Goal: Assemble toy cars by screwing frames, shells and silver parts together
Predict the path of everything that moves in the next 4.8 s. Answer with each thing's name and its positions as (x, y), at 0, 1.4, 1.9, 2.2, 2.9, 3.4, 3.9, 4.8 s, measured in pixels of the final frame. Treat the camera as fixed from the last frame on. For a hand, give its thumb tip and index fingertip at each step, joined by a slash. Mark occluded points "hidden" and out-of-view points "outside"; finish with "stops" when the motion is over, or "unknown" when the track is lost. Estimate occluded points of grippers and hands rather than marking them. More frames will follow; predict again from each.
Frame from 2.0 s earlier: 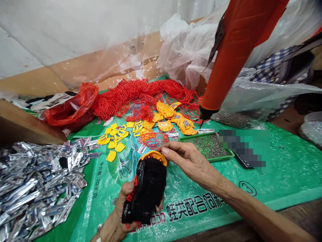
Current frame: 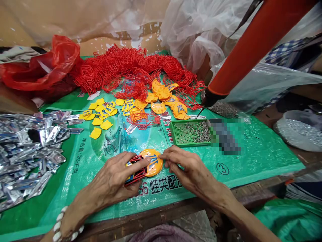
black toy car chassis with red frame: (135, 171) (132, 171) (125, 167) (126, 167) (129, 167) (126, 165) (127, 164) (129, 159)
orange toy car hood shell: (151, 162) (151, 159) (139, 135) (140, 136) (142, 137) (140, 133) (141, 133) (141, 131)
left hand: (133, 173)/(150, 161) (134, 185)/(145, 154) (117, 158)/(137, 156) unknown
right hand: (167, 161)/(157, 162) (158, 149)/(155, 151) (159, 134)/(153, 140) (154, 130)/(149, 135) (151, 132)/(148, 133) (154, 141)/(156, 149) (145, 149)/(157, 164) (142, 143)/(155, 155)

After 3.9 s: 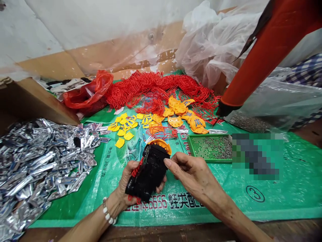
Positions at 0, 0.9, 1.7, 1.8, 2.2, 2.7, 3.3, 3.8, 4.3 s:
black toy car chassis with red frame: (148, 172) (150, 168) (152, 174) (151, 170) (152, 175) (157, 184) (166, 189) stops
orange toy car hood shell: (160, 145) (160, 143) (160, 145) (159, 144) (170, 166) (173, 180) (189, 180) (188, 189) (184, 191)
left hand: (139, 162)/(159, 164) (144, 157)/(164, 163) (150, 168)/(157, 151) (150, 167)/(157, 151) (155, 186)/(163, 156) (158, 201)/(162, 162) (159, 200)/(164, 178) (156, 198)/(164, 175) (159, 197)/(166, 169)
right hand: (165, 160)/(176, 176) (162, 154)/(173, 168) (160, 157)/(172, 166) (160, 157)/(172, 167) (164, 177)/(162, 148) (169, 204)/(160, 165) (179, 192)/(169, 165) (184, 206)/(174, 169) (173, 195)/(167, 164)

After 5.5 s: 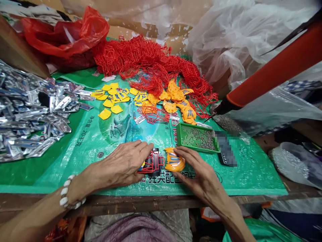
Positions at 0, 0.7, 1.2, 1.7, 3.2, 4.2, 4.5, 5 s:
black toy car chassis with red frame: (150, 163) (148, 163) (148, 166) (143, 160) (144, 161) (156, 153) (158, 153) (160, 153)
orange toy car hood shell: (174, 160) (160, 162) (157, 162) (157, 161) (158, 159) (169, 154) stops
orange electric screwdriver: (274, 69) (274, 69) (274, 69) (274, 69) outside outside (320, 70) hidden
left hand: (139, 173)/(151, 149) (140, 174)/(154, 143) (142, 173)/(156, 143) (143, 172)/(161, 160) (146, 163)/(162, 157) (157, 158)/(172, 154) (159, 159)/(175, 154) (161, 160)/(176, 156)
right hand: (174, 172)/(173, 152) (163, 174)/(153, 156) (163, 175)/(152, 156) (155, 177)/(158, 143) (248, 64)/(281, 41) (230, 89)/(233, 87) (259, 74)/(266, 71) (273, 60)/(272, 60)

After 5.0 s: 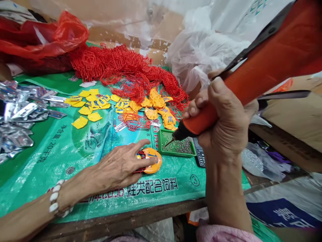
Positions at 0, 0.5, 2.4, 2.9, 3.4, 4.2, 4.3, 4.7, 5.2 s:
black toy car chassis with red frame: (140, 161) (142, 163) (142, 168) stops
orange electric screwdriver: (254, 74) (266, 70) (241, 118) (224, 122) hidden (217, 114) (216, 114) (217, 111) (214, 113)
left hand: (141, 169)/(156, 163) (140, 167)/(161, 161) (138, 167)/(163, 157) (141, 171)/(162, 158) (143, 171)/(161, 160) stops
right hand: (211, 80)/(214, 79) (199, 90)/(201, 87) (202, 117)/(209, 106) (192, 126)/(204, 116) (210, 108)/(215, 105) (191, 112)/(199, 131) (188, 113)/(198, 130) (189, 109)/(198, 116) (188, 111)/(200, 123)

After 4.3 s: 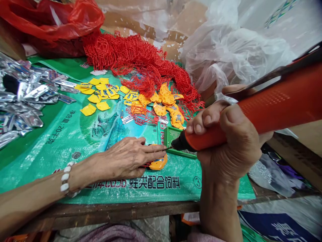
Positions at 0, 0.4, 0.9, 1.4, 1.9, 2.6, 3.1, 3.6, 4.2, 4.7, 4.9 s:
orange electric screwdriver: (267, 110) (266, 106) (262, 108) (255, 104) (243, 102) (274, 94) (260, 95) (255, 110) (245, 136) (234, 140) (232, 147)
right hand: (216, 109)/(222, 130) (216, 104)/(224, 114) (215, 107)/(227, 122) (207, 101)/(211, 122) (193, 105)/(212, 106) (208, 105)/(213, 112) (198, 109)/(197, 118) unknown

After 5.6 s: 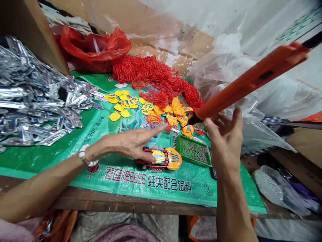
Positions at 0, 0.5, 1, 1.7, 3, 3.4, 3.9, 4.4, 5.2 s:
black toy car chassis with red frame: (154, 159) (156, 156) (144, 146) (116, 143) (131, 150) (139, 150) (139, 149) (139, 147) (135, 144)
orange toy car hood shell: (174, 159) (170, 160) (157, 149) (136, 139) (150, 148) (155, 155) (156, 140) (157, 139) (152, 139)
silver side trim piece: (144, 126) (144, 126) (144, 126) hidden (145, 121) (146, 144) (152, 150) (144, 148) (144, 152)
left hand: (156, 161)/(166, 127) (155, 165)/(154, 149) (142, 154)/(146, 142) (116, 146)/(127, 139) (135, 157)/(139, 146) (142, 158)/(146, 142) (143, 160)/(147, 137) (142, 162)/(147, 139) (142, 141)/(142, 134)
right hand: (205, 121)/(227, 105) (160, 163)/(161, 144) (164, 133)/(161, 129) (123, 122)/(125, 117) (148, 123)/(149, 126) (150, 143)/(147, 144) (155, 147)/(156, 142) (148, 144)/(151, 143) (150, 155)/(151, 154)

